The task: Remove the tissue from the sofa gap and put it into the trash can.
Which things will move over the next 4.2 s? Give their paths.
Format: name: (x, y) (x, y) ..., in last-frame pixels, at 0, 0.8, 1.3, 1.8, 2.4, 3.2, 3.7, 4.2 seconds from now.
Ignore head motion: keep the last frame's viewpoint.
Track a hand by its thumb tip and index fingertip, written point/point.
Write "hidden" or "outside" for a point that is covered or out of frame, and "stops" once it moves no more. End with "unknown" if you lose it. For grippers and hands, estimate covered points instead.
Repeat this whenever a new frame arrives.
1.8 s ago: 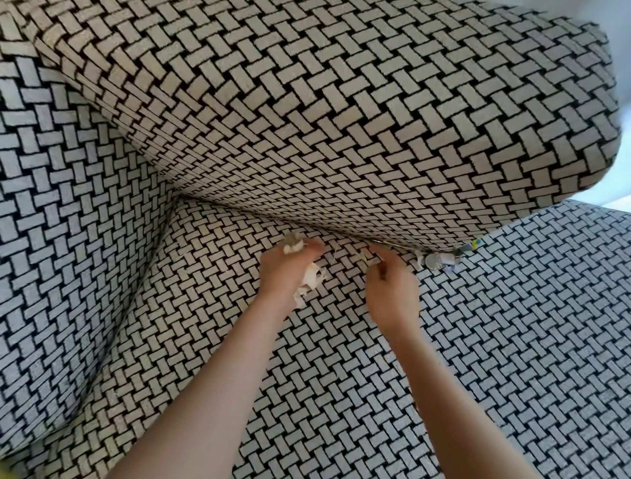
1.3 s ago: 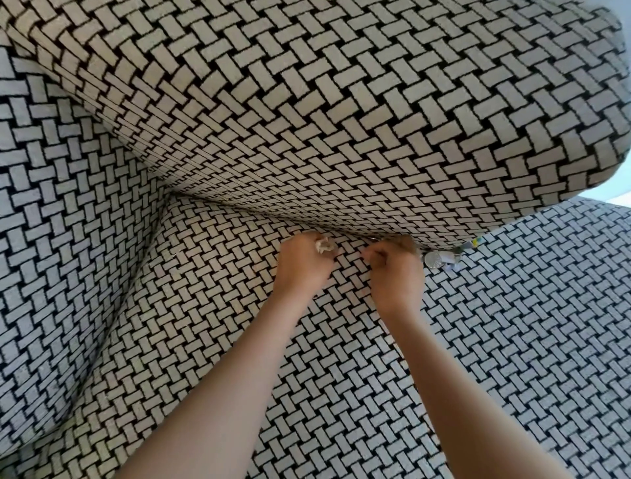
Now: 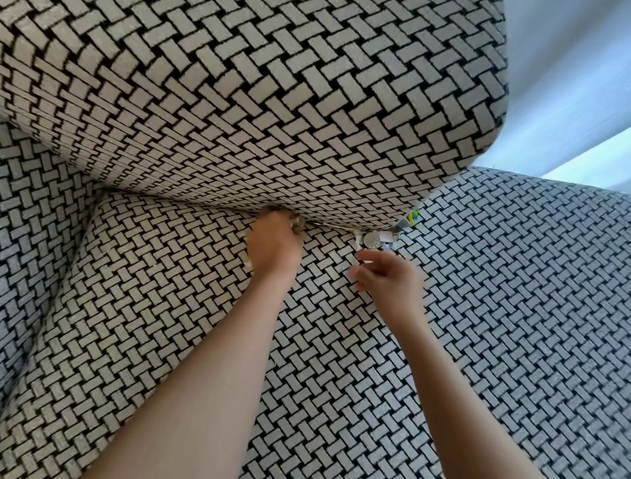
crumpled white tissue: (296, 224) (276, 257) (326, 230) (306, 242) (290, 304) outside outside outside
left hand: (295, 225)/(297, 220) (320, 235)/(326, 227) (319, 232)/(325, 234) (320, 236)/(328, 231) (294, 248)/(313, 269) outside outside outside
right hand: (352, 266)/(354, 253) (348, 239)/(348, 218) (349, 232)/(343, 234) (344, 234)/(340, 231) (310, 287)/(291, 296) (22, 462)/outside outside outside

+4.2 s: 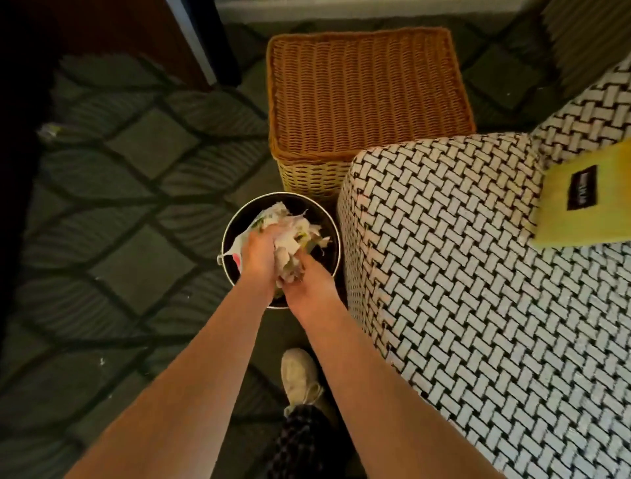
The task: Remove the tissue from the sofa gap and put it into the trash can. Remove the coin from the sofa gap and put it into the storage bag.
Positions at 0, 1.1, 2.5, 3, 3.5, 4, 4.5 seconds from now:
left hand: (285, 226)/(292, 224) (379, 174)/(398, 180) outside outside outside outside outside
right hand: (291, 246)/(291, 247) (445, 216)/(396, 207) outside outside outside outside outside

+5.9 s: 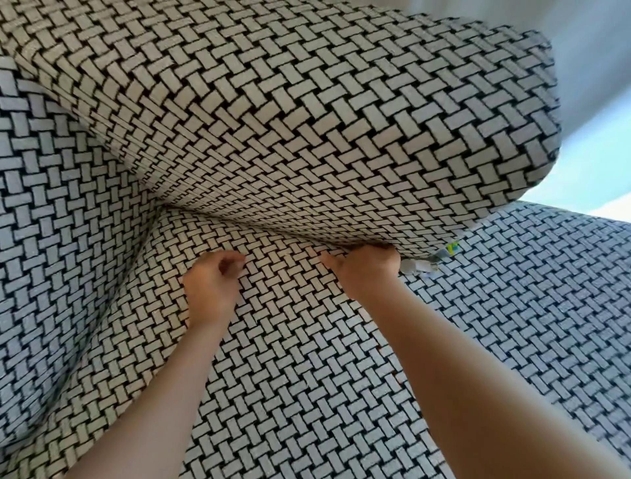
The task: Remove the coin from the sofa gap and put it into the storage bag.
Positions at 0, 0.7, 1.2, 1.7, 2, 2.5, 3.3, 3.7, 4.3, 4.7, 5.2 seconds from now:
handful of silver coins: (408, 267) hidden hidden (464, 300) (450, 269) (418, 289) (421, 285) (414, 278) (420, 280) (422, 283) hidden
left hand: (240, 257)/(240, 252) (385, 272)/(386, 254) (406, 271)/(424, 260) (415, 288)/(441, 264) (432, 265)/(446, 264) (421, 263)/(437, 271) (417, 254)/(449, 259) (414, 251)/(439, 254) (420, 254)/(448, 257) (426, 261)/(438, 269) (362, 257)/(364, 274)
right hand: (328, 256)/(358, 248) (422, 284)/(407, 260) (442, 295)/(439, 290) (460, 296)/(466, 291) (447, 276)/(444, 287) (456, 256)/(442, 250) (427, 268)/(430, 271) (454, 225)/(443, 217) (465, 244)/(459, 244) (452, 267)/(466, 263) (374, 293)/(438, 252)

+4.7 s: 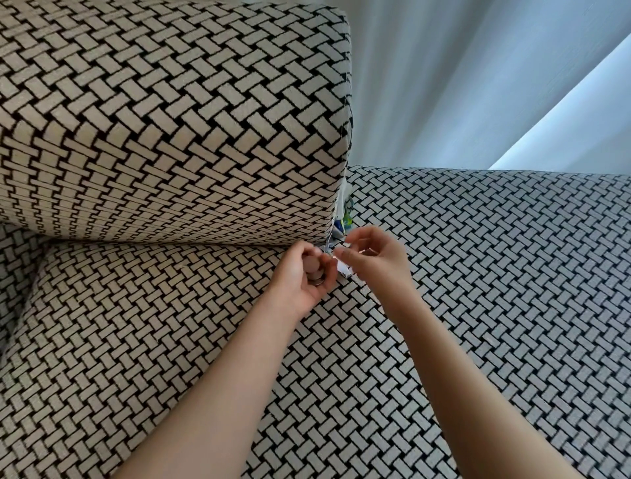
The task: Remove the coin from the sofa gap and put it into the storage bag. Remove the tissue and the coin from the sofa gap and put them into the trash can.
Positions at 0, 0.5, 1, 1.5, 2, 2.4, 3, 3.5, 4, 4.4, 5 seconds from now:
handful of silver coins: (314, 268) hidden hidden hidden (242, 304) outside outside hidden hidden hidden hidden
left hand: (316, 245)/(320, 252) (256, 254)/(255, 270) (258, 252)/(260, 245) (303, 245)/(300, 262) (221, 283)/(247, 267) outside outside outside (185, 311)/(185, 294) (306, 285)/(300, 262) (330, 247)/(326, 242)
right hand: (335, 247)/(344, 240) (271, 286)/(330, 233) (333, 240)/(327, 234) (329, 250)/(327, 229) (271, 274)/(247, 264) (2, 415)/outside outside outside (271, 304)/(257, 304) (323, 277)/(342, 250) (326, 249)/(348, 161)

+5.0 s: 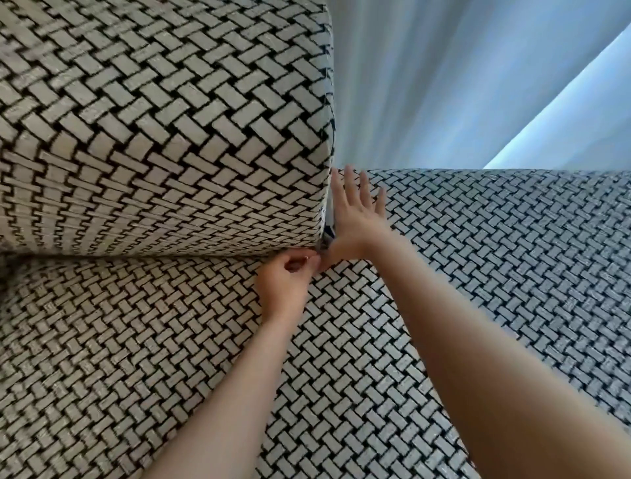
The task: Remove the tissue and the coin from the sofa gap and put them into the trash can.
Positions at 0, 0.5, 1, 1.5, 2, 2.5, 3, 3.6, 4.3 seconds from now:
crumpled tissue with colorful wrapper: (329, 225) (329, 224) (328, 245) (325, 273) (339, 267) (334, 279) (302, 293) (300, 298) (297, 304)
left hand: (320, 257)/(316, 252) (318, 259)/(315, 256) (310, 260)/(312, 254) (303, 256)/(317, 252) (317, 243)/(345, 239) (317, 277)/(320, 253) (302, 278)/(287, 253) (327, 290)/(318, 282) (291, 259)/(309, 270)
right hand: (317, 258)/(338, 164) (310, 241)/(311, 196) (306, 251)/(306, 234) (319, 277)/(311, 256) (340, 262)/(327, 247) (324, 262)/(295, 268) (319, 315)/(351, 275) (354, 293)/(354, 283) (311, 259)/(306, 249)

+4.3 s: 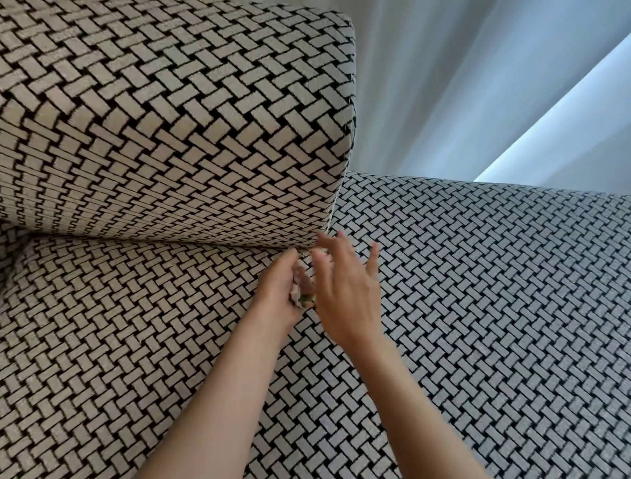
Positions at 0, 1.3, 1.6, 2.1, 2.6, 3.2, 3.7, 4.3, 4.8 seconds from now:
crumpled tissue with colorful wrapper: (301, 294) (265, 294) (252, 312) (260, 311) (288, 302) (229, 334) (264, 325) (286, 321) (295, 334)
left hand: (298, 250)/(315, 262) (267, 258)/(252, 267) (253, 267)/(243, 283) (266, 277)/(251, 283) (275, 256)/(289, 271) (237, 286)/(235, 289) (273, 279)/(267, 282) (293, 268)/(292, 278) (302, 287)/(293, 289)
right hand: (322, 246)/(314, 241) (290, 244)/(317, 241) (310, 239)/(317, 248) (312, 268)/(311, 265) (278, 282)/(271, 275) (225, 252)/(232, 241) (282, 259)/(290, 264) (323, 252)/(308, 252) (334, 303)/(351, 274)

